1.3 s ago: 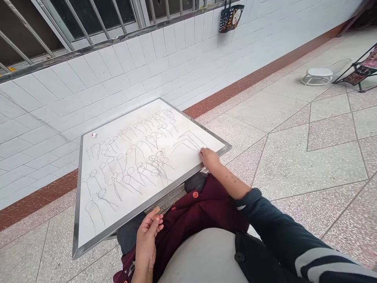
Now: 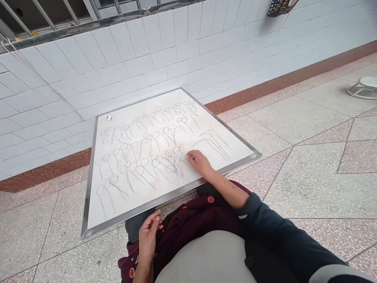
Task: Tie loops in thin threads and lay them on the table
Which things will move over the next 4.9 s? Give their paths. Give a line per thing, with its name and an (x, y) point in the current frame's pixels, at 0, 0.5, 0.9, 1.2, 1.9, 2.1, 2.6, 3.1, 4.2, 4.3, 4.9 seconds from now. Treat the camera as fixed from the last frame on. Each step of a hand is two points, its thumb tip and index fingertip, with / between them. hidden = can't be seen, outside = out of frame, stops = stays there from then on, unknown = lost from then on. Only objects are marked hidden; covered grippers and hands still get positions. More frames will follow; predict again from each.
thin dark thread: (188, 156) (186, 157) (188, 159) (180, 169) (172, 198) (169, 203) (167, 214) (172, 213) (168, 216) (168, 216) (177, 210)
left hand: (158, 217)/(159, 212) (160, 217)/(160, 210) (167, 223)/(167, 217) (152, 207)/(150, 195) (166, 217)/(164, 198) (169, 220)/(161, 198) (168, 222)/(153, 203) (171, 222)/(160, 202) (165, 218)/(156, 204) (164, 218)/(155, 203) (167, 224)/(159, 202)
right hand: (188, 158)/(188, 157) (187, 157)/(188, 159) (189, 155)/(189, 157) (186, 166)/(186, 165) (175, 197)/(175, 196) (175, 199)/(170, 192) (176, 206)/(165, 192) (173, 209)/(164, 205) (172, 207)/(167, 204) (172, 207)/(168, 204) (175, 206)/(175, 204)

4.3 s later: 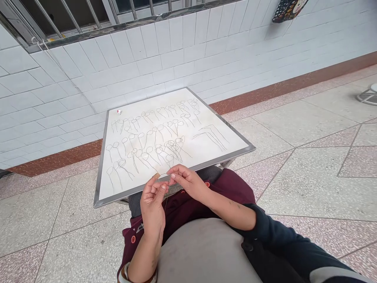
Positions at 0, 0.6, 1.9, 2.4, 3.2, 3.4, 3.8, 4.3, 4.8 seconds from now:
thin dark thread: (168, 184) (175, 179) (178, 181) (175, 187) (173, 188) (175, 187) (176, 188) (176, 186) (176, 184)
left hand: (164, 184)/(157, 175) (167, 186)/(161, 173) (162, 189)/(162, 176) (169, 194)/(167, 177) (172, 186)/(164, 167) (171, 187)/(165, 170) (173, 189)/(167, 172) (175, 184)/(169, 169) (177, 185)/(169, 170)
right hand: (171, 175)/(168, 175) (173, 175)/(173, 176) (176, 179)/(178, 181) (177, 184)/(177, 187) (175, 187)/(173, 187) (177, 184)/(175, 184) (182, 185)/(177, 186) (183, 185)/(178, 187) (181, 182)/(178, 183)

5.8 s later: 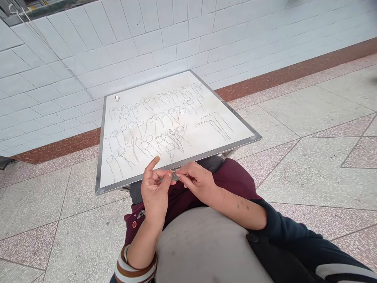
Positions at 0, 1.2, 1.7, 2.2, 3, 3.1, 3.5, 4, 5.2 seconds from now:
thin dark thread: (174, 175) (172, 178) (174, 177) (176, 180) (176, 178) (175, 177) (172, 175) (169, 176) (163, 177)
left hand: (172, 171)/(159, 158) (166, 172)/(157, 161) (170, 173)/(160, 159) (173, 175)/(161, 159) (158, 172)/(160, 162) (166, 174)/(167, 164) (167, 170)/(168, 166) (162, 171)/(165, 166) (157, 171)/(159, 171)
right hand: (181, 175)/(177, 177) (176, 181)/(174, 180) (175, 175)/(175, 181) (175, 180)/(177, 184) (177, 176)/(174, 182) (177, 176)/(174, 182) (177, 177)/(171, 186) (176, 180)/(173, 187) (178, 186)/(172, 185)

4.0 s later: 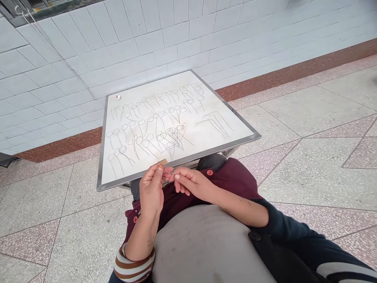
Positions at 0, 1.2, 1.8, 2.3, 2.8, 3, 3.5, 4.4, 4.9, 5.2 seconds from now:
thin dark thread: (169, 172) (163, 173) (148, 167) (154, 171) (157, 173) (158, 173) (157, 174) (161, 173) (155, 174) (153, 172)
left hand: (162, 167)/(165, 162) (157, 167)/(159, 167) (144, 166)/(144, 161) (151, 169)/(149, 164) (153, 169)/(151, 166) (153, 170)/(152, 169) (154, 170)/(152, 165) (160, 170)/(156, 165) (153, 170)/(149, 162) (152, 169)/(153, 165)
right hand: (175, 176)/(172, 183) (177, 183)/(171, 181) (161, 183)/(159, 188) (159, 177)/(158, 181) (163, 178)/(162, 182) (163, 177)/(163, 182) (162, 180)/(161, 183) (163, 177)/(163, 185) (163, 183)/(160, 190) (165, 184)/(160, 190)

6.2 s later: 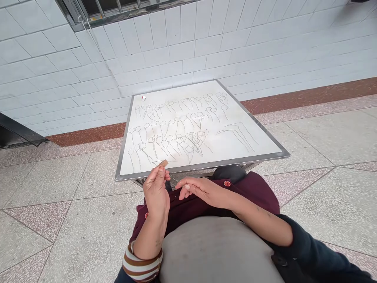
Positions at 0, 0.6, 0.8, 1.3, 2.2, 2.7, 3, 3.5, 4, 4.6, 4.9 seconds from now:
thin dark thread: (161, 167) (149, 169) (144, 165) (144, 175) (186, 171) (204, 157) (212, 156) (199, 169) (198, 181) (200, 175) (203, 167)
left hand: (163, 167)/(165, 165) (150, 168)/(152, 167) (145, 165)/(147, 164) (141, 172)/(142, 171) (186, 168)/(187, 166) (203, 153)/(206, 152) (212, 153)/(210, 150) (198, 166)/(197, 166) (194, 173)/(196, 175) (199, 170)/(200, 176) (206, 172)/(211, 183)
right hand: (187, 186)/(177, 190) (170, 184)/(163, 187) (167, 183)/(160, 183) (156, 183)/(149, 185) (190, 178)/(188, 180) (208, 161)/(206, 170) (217, 159)/(212, 167) (204, 176)/(199, 179) (196, 168)/(192, 167) (194, 165)/(192, 166) (199, 156)/(199, 159)

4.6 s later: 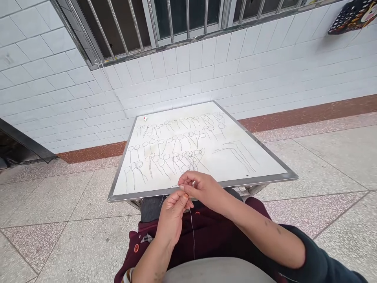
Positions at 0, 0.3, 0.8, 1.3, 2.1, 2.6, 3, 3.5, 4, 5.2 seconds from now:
thin dark thread: (188, 200) (193, 190) (211, 164) (203, 173) (202, 178) (204, 171) (198, 184) (197, 186) (201, 180) (192, 183)
left hand: (188, 194)/(190, 200) (195, 197)/(202, 209) (211, 219)/(211, 227) (186, 185)/(187, 175) (180, 190)/(179, 174) (161, 189)/(153, 174) (192, 188)/(195, 168) (185, 191)/(196, 175) (178, 190)/(186, 176) (173, 178)/(166, 164)
right hand: (183, 188)/(181, 189) (188, 178)/(188, 182) (215, 154)/(210, 155) (207, 175)/(199, 174) (208, 178)/(201, 179) (216, 173)/(208, 173) (206, 186)/(197, 186) (206, 188)/(198, 188) (210, 183)/(202, 183) (202, 187)/(197, 184)

